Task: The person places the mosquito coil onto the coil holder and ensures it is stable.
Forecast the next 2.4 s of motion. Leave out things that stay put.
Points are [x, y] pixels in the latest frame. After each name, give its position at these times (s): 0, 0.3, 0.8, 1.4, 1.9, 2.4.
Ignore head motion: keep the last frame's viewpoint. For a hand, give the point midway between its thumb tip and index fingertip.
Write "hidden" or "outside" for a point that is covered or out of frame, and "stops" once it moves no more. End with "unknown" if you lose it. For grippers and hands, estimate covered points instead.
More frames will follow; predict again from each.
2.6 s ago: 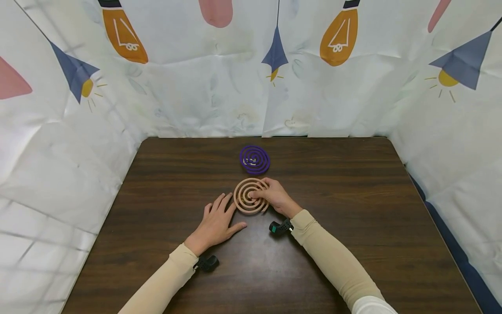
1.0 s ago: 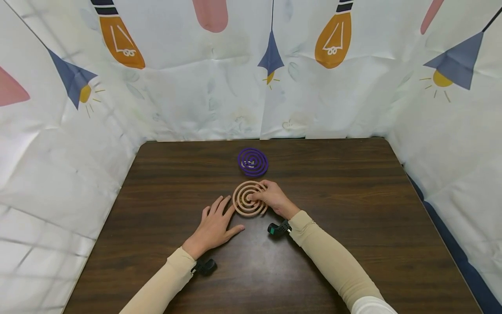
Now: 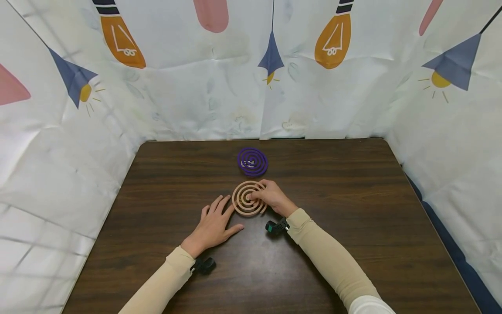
right hand: [241, 194] [242, 195] [242, 195] [245, 189] [254, 189] [261, 189]

